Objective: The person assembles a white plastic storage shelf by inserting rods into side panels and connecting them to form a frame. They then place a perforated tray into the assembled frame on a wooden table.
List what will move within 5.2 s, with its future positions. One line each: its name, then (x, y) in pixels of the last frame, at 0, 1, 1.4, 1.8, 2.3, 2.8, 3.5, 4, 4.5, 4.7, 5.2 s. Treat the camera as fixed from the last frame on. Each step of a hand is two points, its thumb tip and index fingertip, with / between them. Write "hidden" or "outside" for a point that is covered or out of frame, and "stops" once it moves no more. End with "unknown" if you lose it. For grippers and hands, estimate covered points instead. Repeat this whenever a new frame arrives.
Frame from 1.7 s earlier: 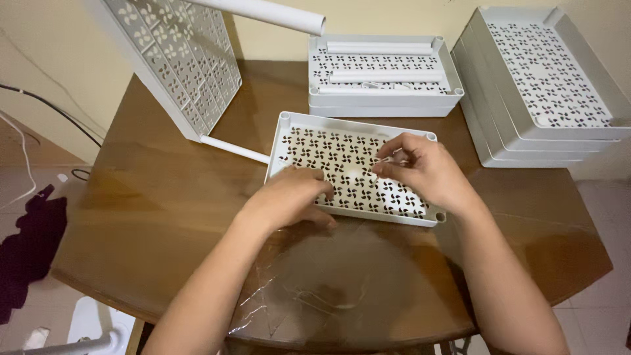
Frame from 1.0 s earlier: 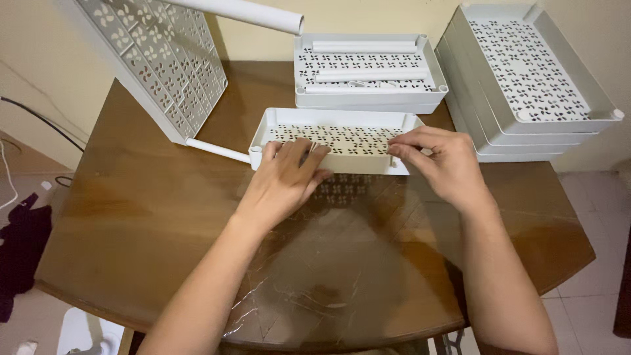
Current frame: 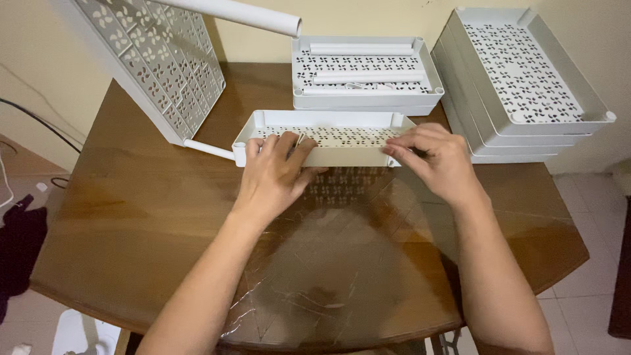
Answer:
white perforated tray: (327, 139) (341, 139) (350, 140) (350, 142) (352, 144) (354, 144) (353, 149) (357, 150) (358, 144) (355, 144) (353, 146)
small white plastic hook: (300, 140) hidden hidden hidden (300, 173) (305, 151) (311, 123) (315, 124) (318, 126) (314, 148) (309, 158)
left hand: (317, 173)/(310, 141) (326, 172)/(322, 141) (309, 157)/(319, 131) (314, 156)/(317, 141) (311, 156)/(314, 142) (314, 183)/(317, 141) (315, 162)/(313, 155) (314, 120)/(307, 116) (313, 132)/(318, 127) (314, 149)/(321, 138) (306, 165)/(314, 154)
right hand: (391, 149)/(390, 144) (354, 182)/(358, 137) (360, 177)/(347, 144) (360, 180)/(345, 145) (359, 180)/(347, 144) (363, 181)/(350, 147) (361, 191)/(349, 177) (366, 195)/(359, 186) (369, 179)/(359, 161) (360, 179)/(354, 154) (352, 184)/(351, 149)

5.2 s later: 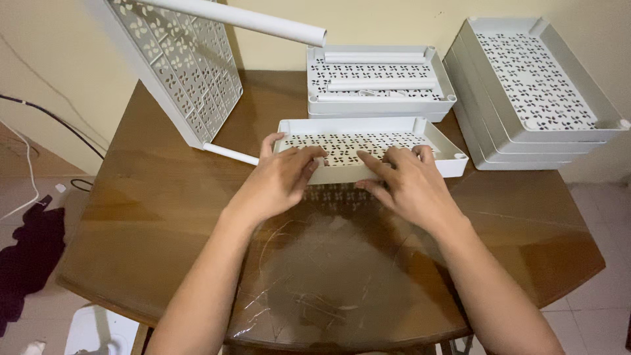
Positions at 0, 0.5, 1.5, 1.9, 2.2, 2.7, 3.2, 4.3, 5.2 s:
small white plastic hook: (319, 161) hidden hidden (328, 159) (321, 164) (308, 172) (297, 142) (310, 161) (315, 167)
left hand: (317, 167)/(325, 157) (322, 190)/(326, 152) (322, 185)/(327, 156) (315, 193)/(300, 123) (327, 173)/(322, 164) (314, 158)/(310, 152) (303, 147)/(300, 139) (331, 168)/(310, 150) (323, 185)/(312, 153)
right hand: (361, 188)/(361, 153) (363, 188)/(361, 151) (364, 185)/(364, 148) (371, 180)/(373, 146) (371, 189)/(367, 156) (413, 159)/(415, 137) (370, 188)/(361, 161) (373, 188)/(363, 159) (375, 190)/(367, 160)

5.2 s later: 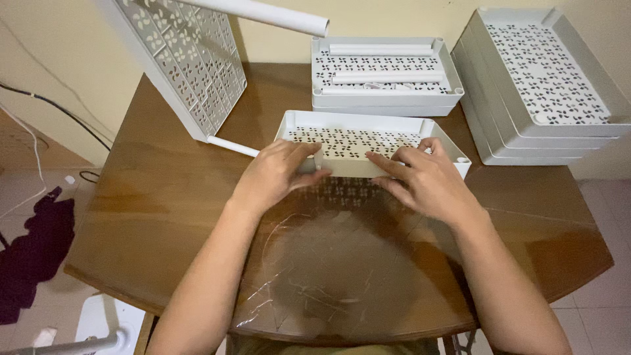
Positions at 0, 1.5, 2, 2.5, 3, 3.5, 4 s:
white perforated tray: (365, 145) (362, 141) (362, 136) (366, 138) (413, 98) (466, 107) (489, 104)
small white plastic hook: hidden (428, 161) (423, 150) (432, 150) (471, 116) (518, 138) (541, 153)
small white plastic hook: (318, 162) (319, 160) (313, 161) (316, 160) (324, 159) (367, 188) (396, 187)
left hand: (327, 180)/(316, 148) (313, 173)/(319, 142) (314, 168)/(315, 138) (312, 167)/(314, 137) (328, 164)/(317, 144) (363, 195)/(359, 169) (266, 121)/(196, 98)
right hand: (379, 185)/(372, 155) (404, 189)/(408, 128) (424, 169)/(423, 138) (420, 171)/(431, 138) (440, 173)/(536, 143) (426, 167)/(418, 143) (429, 154)/(442, 134)

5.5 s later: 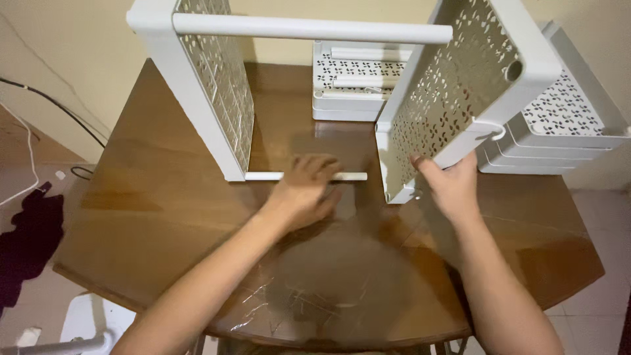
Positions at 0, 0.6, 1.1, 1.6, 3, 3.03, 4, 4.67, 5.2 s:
white perforated tray: (456, 94) (457, 93) (460, 95) (462, 95) (440, 86) (440, 86) (443, 95) (436, 97) (443, 104)
white perforated shelf panel: (205, 89) (201, 93) (208, 95) (205, 95) (189, 89) (188, 89) (237, 89) (219, 90) (209, 78)
white plastic rod: (306, 177) (313, 181) (313, 184) (312, 185) (309, 187) (309, 187) (311, 190) (314, 191) (323, 191)
white plastic rod: (311, 29) (293, 25) (302, 37) (300, 35) (320, 117) (320, 112) (424, 20) (317, 57) (313, 55)
small white plastic hook: (489, 129) (483, 122) (491, 116) (491, 113) (458, 108) (459, 107) (469, 118) (449, 129) hidden
small white plastic hook: (412, 191) (401, 182) (398, 181) (398, 180) (387, 185) (387, 185) (388, 189) (385, 189) (396, 191)
left hand: (340, 189)/(338, 166) (369, 193)/(363, 183) (369, 197)/(365, 185) (365, 198)/(363, 183) (366, 202)/(354, 195) (366, 202)/(354, 196) (370, 204)/(354, 199) (383, 193)/(371, 184) (451, 73)/(422, 57)
right hand: (415, 159)/(429, 130) (415, 143)/(441, 119) (418, 136)/(444, 118) (418, 137)/(445, 118) (400, 142)/(422, 125) (400, 142)/(421, 126) (404, 149)/(429, 123) (394, 151)/(424, 128) (452, 122)/(546, 62)

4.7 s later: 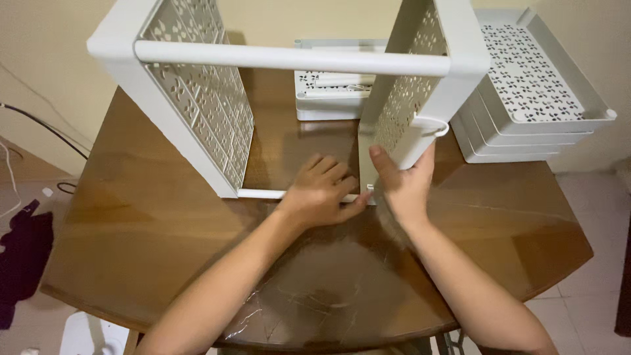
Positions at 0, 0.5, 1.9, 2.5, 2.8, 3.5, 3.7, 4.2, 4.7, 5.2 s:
white perforated tray: (416, 94) (419, 102) (411, 98) (407, 93) (407, 93) (407, 89) (407, 88) (404, 90) (409, 85) (411, 92)
white perforated shelf panel: (192, 99) (176, 87) (194, 111) (170, 75) (171, 89) (171, 83) (174, 80) (188, 109) (168, 70) (181, 90)
white plastic rod: (293, 58) (288, 57) (273, 68) (274, 60) (278, 63) (278, 61) (279, 59) (269, 62) (275, 52) (283, 56)
small white plastic hook: (431, 125) hidden hidden hidden hidden hidden hidden hidden hidden (417, 119)
left hand: (368, 193)/(355, 184) (422, 71)/(393, 56) (401, 88)/(375, 93) (364, 83)/(359, 70) (372, 63)/(360, 61) (354, 56)/(341, 60) (376, 23)/(345, 53) (391, 98)/(348, 109) (358, 74)/(351, 59) (364, 70)/outside
right hand: (377, 150)/(406, 125) (429, 120)/(518, 55) (395, 93)/(437, 48) (407, 101)/(436, 48) (408, 97)/(437, 43) (412, 94)/(439, 38) (409, 95)/(440, 37) (397, 92)/(434, 38) (409, 99)/(437, 40) (388, 143)/(479, 49)

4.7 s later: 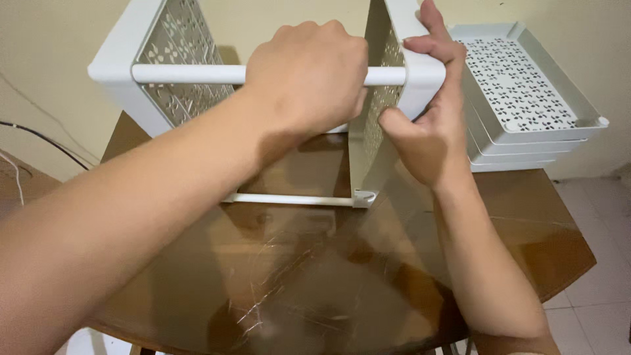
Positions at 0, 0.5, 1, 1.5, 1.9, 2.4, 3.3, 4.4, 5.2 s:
white perforated tray: (392, 101) (395, 106) (387, 97) (380, 94) (379, 94) (381, 92) (375, 95) (378, 92) (389, 93)
white perforated shelf panel: (173, 94) (184, 110) (188, 110) (209, 102) (206, 100) (195, 99) (193, 108) (198, 103) (213, 93)
white plastic rod: (268, 75) (276, 77) (266, 32) hidden hidden hidden hidden hidden hidden
small white plastic hook: hidden (403, 131) (403, 95) hidden hidden hidden hidden (392, 11) (409, 12)
small white plastic hook: (366, 195) (366, 197) (376, 178) (384, 161) (390, 148) (390, 149) (388, 152) hidden hidden
left hand: (344, 92)/(338, 79) (350, 88)/(369, 22) (333, 215)/(326, 184) (345, 204)/(334, 202) (344, 207)/(321, 210) (335, 193)/(331, 201) (348, 203)/(339, 204) (355, 208)/(336, 212) (347, 185)/(337, 189)
right hand: (393, 113)/(414, 60) (378, 154)/(452, 67) (358, 162)/(380, 124) (362, 140)/(394, 78) (367, 145)/(397, 80) (369, 144)/(392, 84) (366, 146)/(395, 82) (370, 152)/(402, 85) (372, 149)/(388, 96)

